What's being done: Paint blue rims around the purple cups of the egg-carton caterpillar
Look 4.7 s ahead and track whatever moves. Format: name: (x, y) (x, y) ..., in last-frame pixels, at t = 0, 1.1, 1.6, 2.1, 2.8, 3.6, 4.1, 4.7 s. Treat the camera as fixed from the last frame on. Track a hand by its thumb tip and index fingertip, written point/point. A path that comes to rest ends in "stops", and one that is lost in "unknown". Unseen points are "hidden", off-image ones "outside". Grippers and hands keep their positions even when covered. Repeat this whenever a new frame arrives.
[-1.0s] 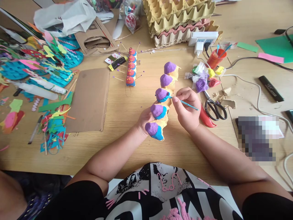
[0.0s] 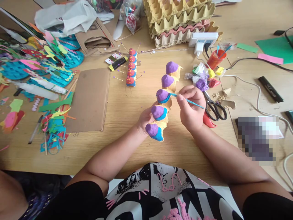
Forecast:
egg-carton strip with purple cups: (163, 97) (162, 98) (163, 99) (165, 96) (166, 96) (166, 100) (166, 101) (170, 99)
thin blue brush: (188, 101) (187, 101) (188, 100) (191, 94) hidden hidden hidden hidden
left hand: (161, 105)/(159, 103) (158, 102)/(158, 106) (156, 104)/(156, 102) (159, 100)/(161, 97) (163, 99)/(164, 97) (157, 94)/(162, 104) (157, 93)/(161, 104) (160, 98)/(160, 96)
right hand: (177, 97)/(181, 101) (177, 98)/(181, 102) (178, 96)/(182, 100) (184, 88)/(187, 93) (174, 87)/(165, 94) (170, 89)/(163, 97) (169, 92)/(164, 98) (175, 86)/(168, 100)

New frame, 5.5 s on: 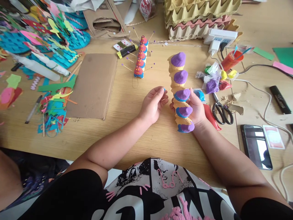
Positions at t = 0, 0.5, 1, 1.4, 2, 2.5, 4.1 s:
left hand: (165, 84)/(163, 90) (173, 93)/(170, 94) (174, 94)/(170, 95) (175, 93)/(167, 92) (171, 91)/(165, 88) (176, 90)/(169, 93) (174, 87)/(165, 103)
right hand: (189, 83)/(177, 97) (187, 83)/(177, 98) (185, 85)/(176, 96) (185, 86)/(176, 95) (183, 87)/(174, 95) (185, 85)/(175, 93) unknown

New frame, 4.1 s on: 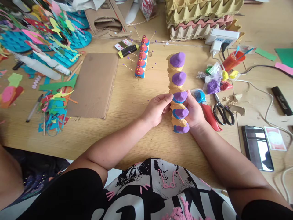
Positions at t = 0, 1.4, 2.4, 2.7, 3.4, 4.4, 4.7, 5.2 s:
egg-carton strip with purple cups: (179, 97) (171, 102) stops
left hand: (175, 87)/(166, 103) (166, 89)/(161, 105) (170, 91)/(162, 106) (170, 91)/(161, 107) (172, 93)/(162, 107) (172, 93)/(163, 108) (169, 92)/(162, 107) (168, 90)/(162, 106)

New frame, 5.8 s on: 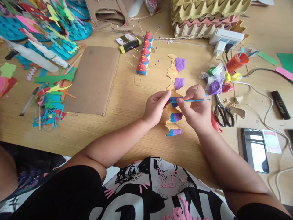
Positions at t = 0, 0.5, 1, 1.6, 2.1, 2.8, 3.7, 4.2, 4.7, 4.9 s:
thin blue brush: (192, 101) (197, 98) (210, 89) hidden hidden hidden hidden hidden hidden hidden
left hand: (171, 88)/(164, 105) (170, 86)/(168, 102) (166, 80)/(173, 91) (168, 80)/(175, 92) (168, 80)/(174, 94) (172, 86)/(171, 97) (174, 88)/(173, 96) (170, 86)/(174, 94) stops
right hand: (176, 99)/(182, 102) (183, 95)/(188, 98) (204, 83)/(200, 87) (183, 90)/(174, 97) (183, 93)/(176, 99) (187, 90)/(176, 96) (189, 88)/(177, 95) (188, 92)/(180, 98) (187, 93)/(180, 98) (186, 93)/(181, 98)

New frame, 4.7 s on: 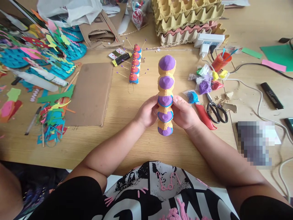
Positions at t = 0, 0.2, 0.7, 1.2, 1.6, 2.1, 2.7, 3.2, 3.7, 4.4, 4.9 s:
egg-carton strip with purple cups: (165, 100) (165, 100) (167, 100) (171, 99) (171, 100) (172, 99) (172, 98) (169, 99) (166, 101) (163, 102) (163, 101)
left hand: (157, 91)/(163, 98) (158, 91)/(163, 100) (159, 90)/(164, 98) (164, 93)/(164, 100) (165, 93)/(165, 101) (167, 97)/(167, 100) (166, 98)/(168, 101) (163, 94)/(166, 100) (158, 89)/(164, 100) (155, 87)/(163, 98) (155, 88)/(163, 98)

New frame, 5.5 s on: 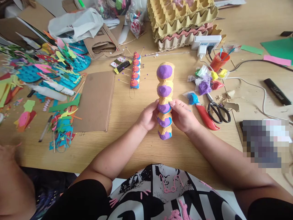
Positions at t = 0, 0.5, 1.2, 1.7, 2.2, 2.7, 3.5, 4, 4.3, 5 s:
left hand: (157, 95)/(164, 104) (154, 94)/(162, 104) (158, 99)/(163, 101) (157, 99)/(163, 100) (157, 99)/(164, 101) (157, 99)/(164, 101) (158, 98)/(163, 101) (156, 98)/(162, 100) (156, 98)/(163, 98) (157, 98)/(163, 98)
right hand: (170, 101)/(170, 108) (177, 93)/(173, 99) (171, 102)/(174, 104) (170, 102)/(174, 106) (170, 101)/(175, 106) (169, 102)/(173, 106) (169, 101)/(175, 106) (169, 103)/(175, 107) stops

